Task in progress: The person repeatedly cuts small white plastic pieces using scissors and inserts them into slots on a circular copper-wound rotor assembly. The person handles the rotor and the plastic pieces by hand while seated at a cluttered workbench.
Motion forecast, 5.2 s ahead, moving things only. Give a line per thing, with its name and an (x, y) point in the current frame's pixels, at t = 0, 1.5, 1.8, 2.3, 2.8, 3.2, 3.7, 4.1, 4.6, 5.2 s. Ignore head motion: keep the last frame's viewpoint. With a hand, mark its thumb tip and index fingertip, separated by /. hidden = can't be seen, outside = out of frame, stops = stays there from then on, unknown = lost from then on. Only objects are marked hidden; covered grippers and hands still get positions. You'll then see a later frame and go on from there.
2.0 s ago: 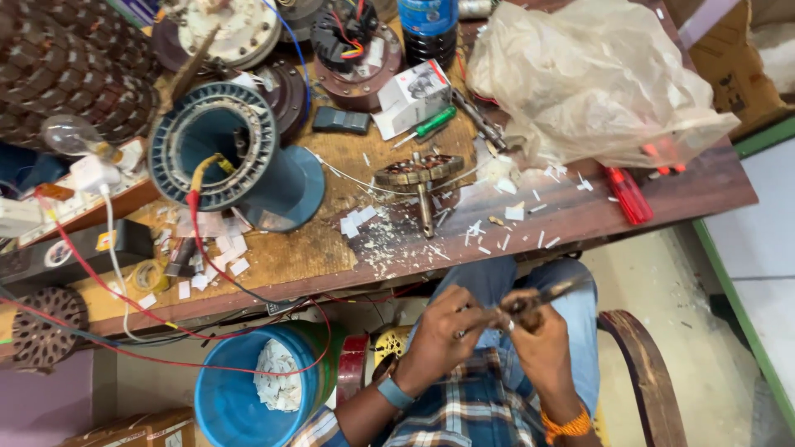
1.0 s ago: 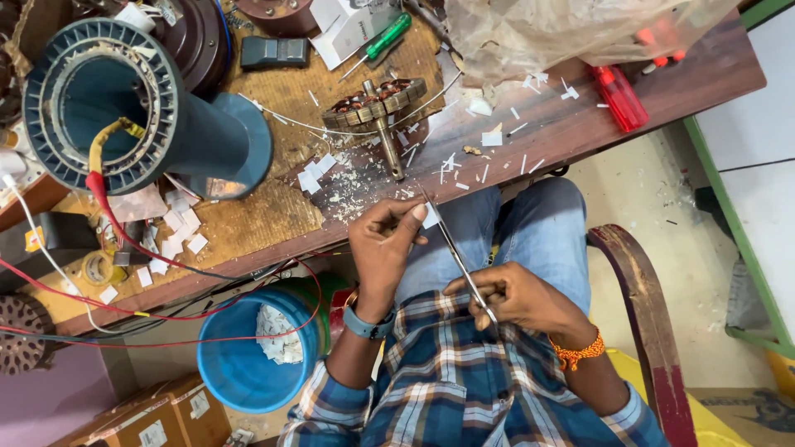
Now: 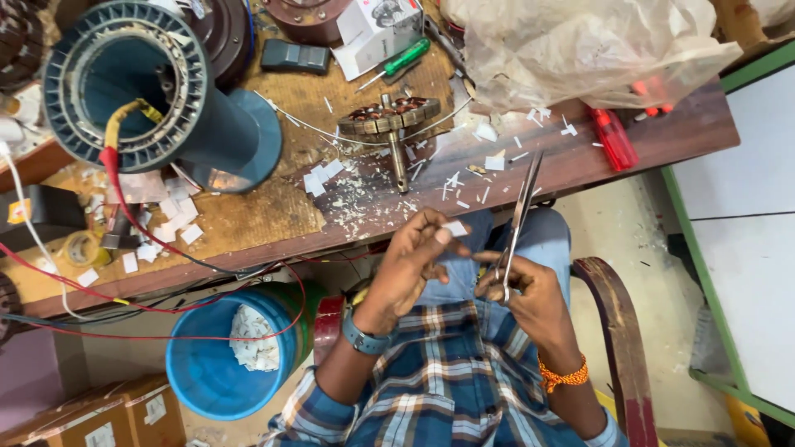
steel scissors: (517, 223) (566, 250) (581, 231) (478, 281) (467, 282) (567, 220) (543, 108) stops
small white plastic piece: (455, 228) (472, 244) (494, 261) (453, 244) (449, 235) (419, 223) (428, 254) (443, 250) (455, 262) (450, 252)
left hand: (443, 230)/(447, 222) (463, 248)/(466, 245) (484, 272)/(492, 258) (446, 238)/(447, 242) (447, 230)/(446, 236) (412, 220)/(416, 218) (423, 250)/(421, 245) (438, 248)/(433, 248) (449, 259)/(451, 260) (446, 250)/(441, 253)
right hand: (482, 289)/(478, 257) (481, 259)/(494, 238) (503, 268)/(508, 253) (465, 350)/(451, 308) (460, 339)/(457, 313) (543, 267)/(551, 235) (542, 159)/(550, 125) (452, 254)/(447, 238) (464, 267)/(466, 257) (458, 250)/(456, 245)

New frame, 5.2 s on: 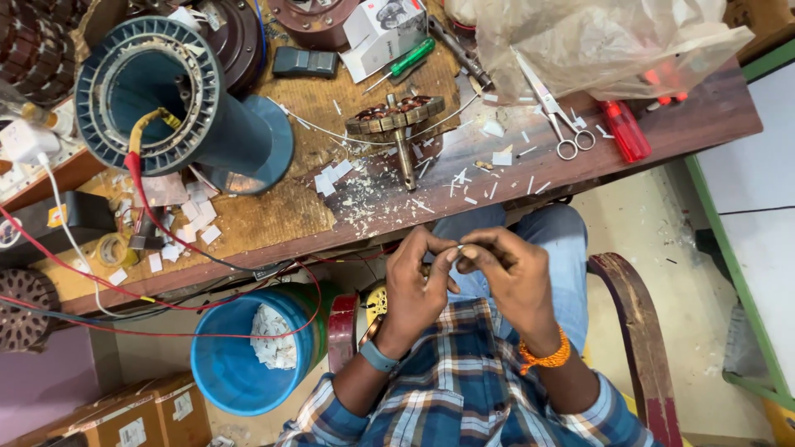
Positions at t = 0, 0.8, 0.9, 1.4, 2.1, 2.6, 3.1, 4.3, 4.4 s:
small white plastic piece: (460, 248) (472, 241) (467, 240) (461, 270) (460, 279) (479, 269) (432, 132) hidden hidden
left hand: (455, 247)/(450, 250) (466, 246)/(464, 236) (461, 247)/(458, 239) (454, 269)/(452, 270) (448, 291)/(452, 271) (471, 282)/(467, 256) (412, 146)/(412, 89) (411, 138)/(402, 103) (415, 136)/(405, 104)
right hand: (468, 247)/(466, 242) (479, 242)/(480, 231) (473, 240)/(478, 233) (467, 272)/(473, 263) (467, 273)/(472, 270) (483, 261)/(485, 259) (442, 131)/(447, 121) (441, 133)/(436, 125) (445, 132)/(440, 124)

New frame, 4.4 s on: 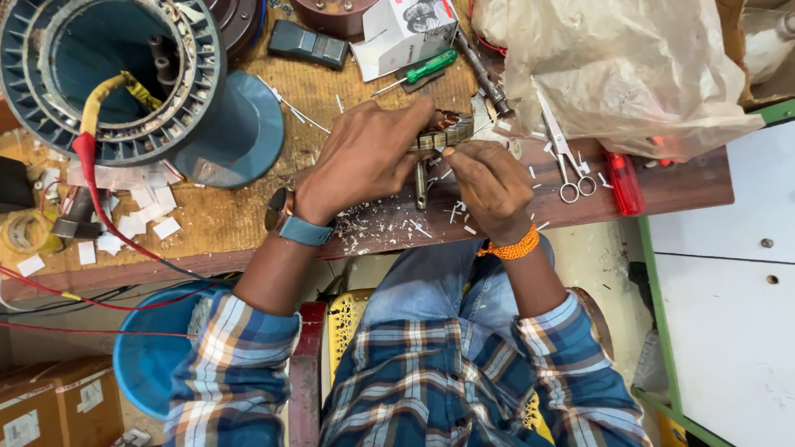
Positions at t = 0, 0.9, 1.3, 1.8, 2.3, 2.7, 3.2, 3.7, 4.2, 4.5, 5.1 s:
small white plastic piece: (508, 189) (508, 189) (508, 189) (508, 189) (508, 189) (508, 189) (508, 189) (508, 189) (508, 189) (514, 213) (587, 287)
copper-wound rotor with shaft: (425, 132) (429, 132) (413, 130) (400, 142) (406, 148) (405, 145) (405, 145) (408, 143) stops
left hand: (420, 151)/(419, 117) (420, 137)/(430, 106) (417, 154)/(422, 102) (405, 169)/(386, 126) (405, 177)/(396, 144) (402, 177)/(395, 144) (400, 174)/(397, 149) (399, 172)/(405, 140) (413, 165)/(421, 132) (382, 207)/(369, 184) (539, 262)/(556, 230)
right hand: (453, 153)/(452, 146) (462, 154)/(452, 142) (438, 153)/(461, 121) (418, 163)/(420, 125) (438, 174)/(432, 145) (440, 178)/(424, 144) (429, 166)/(423, 135) (434, 172)/(434, 135) (521, 209)/(523, 192) (518, 242)/(525, 213) (587, 296)/(595, 283)

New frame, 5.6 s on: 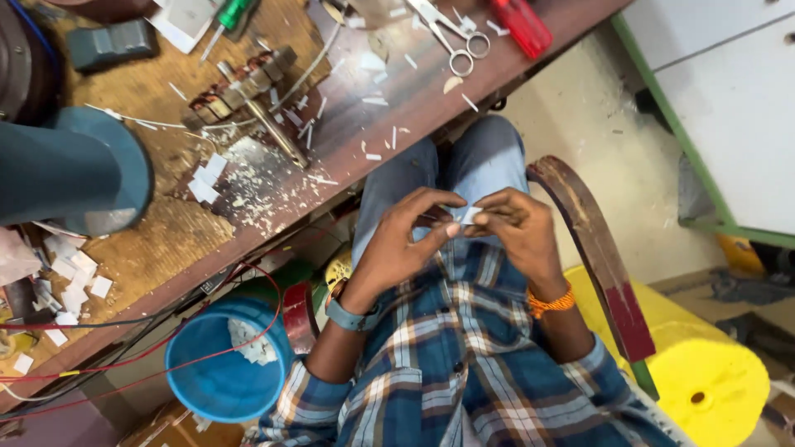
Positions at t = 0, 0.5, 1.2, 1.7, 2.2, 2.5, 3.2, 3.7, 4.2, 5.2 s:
steel scissors: (429, 15) (429, 15) (429, 15) (429, 15) (483, 80) (466, 165) (404, 223) (405, 220) (444, 153) (470, 164)
small white plastic piece: (470, 216) (453, 232) (439, 240) (415, 227) (401, 212) (375, 183) (368, 186) (360, 189) (386, 222) (389, 223)
left hand: (457, 232)/(460, 206) (453, 240)/(457, 217) (438, 247)/(439, 233) (417, 228)/(421, 221) (398, 204)/(402, 195) (369, 179)/(372, 171) (360, 180)/(363, 174) (352, 180)/(358, 179) (388, 222)/(368, 174) (391, 225)/(388, 203)
right hand: (482, 216)/(480, 208) (455, 234)/(457, 230) (447, 245)/(453, 242) (494, 111)/(503, 107) (511, 138)/(529, 74) (472, 224)/(456, 192) (420, 282)/(393, 250) (435, 272)/(410, 256) (403, 211)/(396, 179) (409, 217)/(414, 200)

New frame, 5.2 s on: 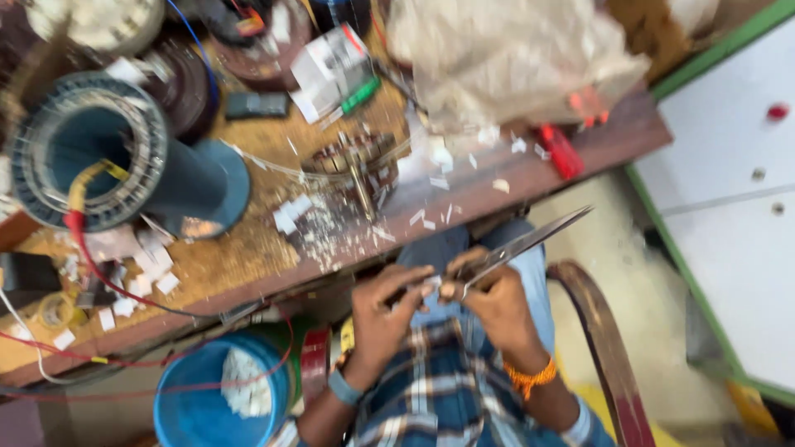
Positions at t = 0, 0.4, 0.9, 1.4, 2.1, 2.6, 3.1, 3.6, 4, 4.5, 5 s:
steel scissors: (507, 253) (475, 266) (428, 297) (434, 294) (511, 221) (454, 296) (492, 271) (446, 276) (434, 301) (440, 298) (447, 300)
small white plastic piece: (432, 287) (429, 276) (405, 259) (406, 258) (426, 255) (430, 262) (398, 233) (400, 246) (416, 259) (424, 260) (430, 259)
left hand: (431, 290)/(433, 270) (424, 270)/(426, 264) (397, 253)/(399, 249) (399, 252)/(401, 252) (424, 257)/(423, 229) (424, 258)/(427, 255) (394, 239)/(397, 234) (393, 247)/(394, 241) (405, 257)/(408, 257) (414, 258)/(421, 254) (420, 258)/(426, 256)
right hand: (445, 288)/(451, 274) (450, 316)/(439, 291) (440, 358)/(418, 328) (461, 353)/(435, 330) (460, 278)/(458, 249) (459, 364)/(446, 324) (471, 338)/(460, 307) (441, 343)/(432, 309) (437, 371)/(423, 323) (442, 369)/(431, 326) (445, 365)/(439, 331)

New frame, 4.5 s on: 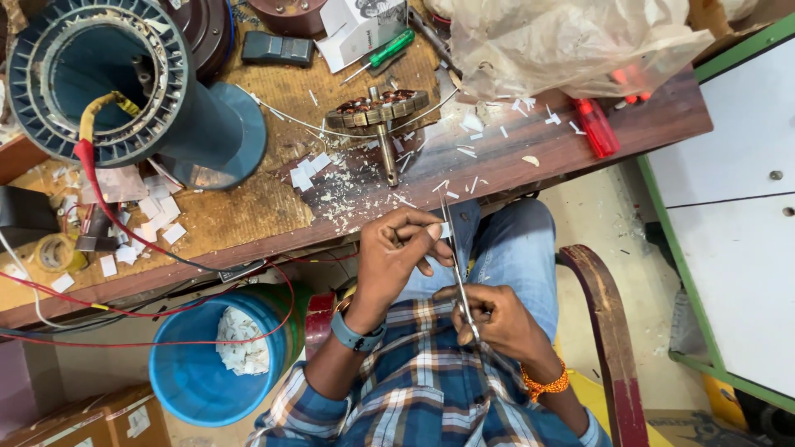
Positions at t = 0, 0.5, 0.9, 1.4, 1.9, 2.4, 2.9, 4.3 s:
steel scissors: (456, 271) (462, 273) (530, 225) (521, 76) stops
small white plastic piece: (443, 231) (450, 230) (411, 203) (396, 227) (422, 228) (433, 235) (437, 239) (438, 257)
left hand: (434, 227)/(440, 224) (440, 228)/(446, 227) (408, 209)/(410, 200) (394, 233)/(390, 227) (418, 228)/(421, 220) (427, 234)/(426, 235) (434, 235)/(433, 224) (431, 263)/(421, 263)
right hand: (449, 341)/(439, 299) (452, 337)/(446, 304) (525, 264)/(519, 243) (544, 103)/(531, 86) (434, 231)/(434, 218) (443, 241)/(443, 222) (458, 243)/(447, 232) (437, 249)/(437, 245)

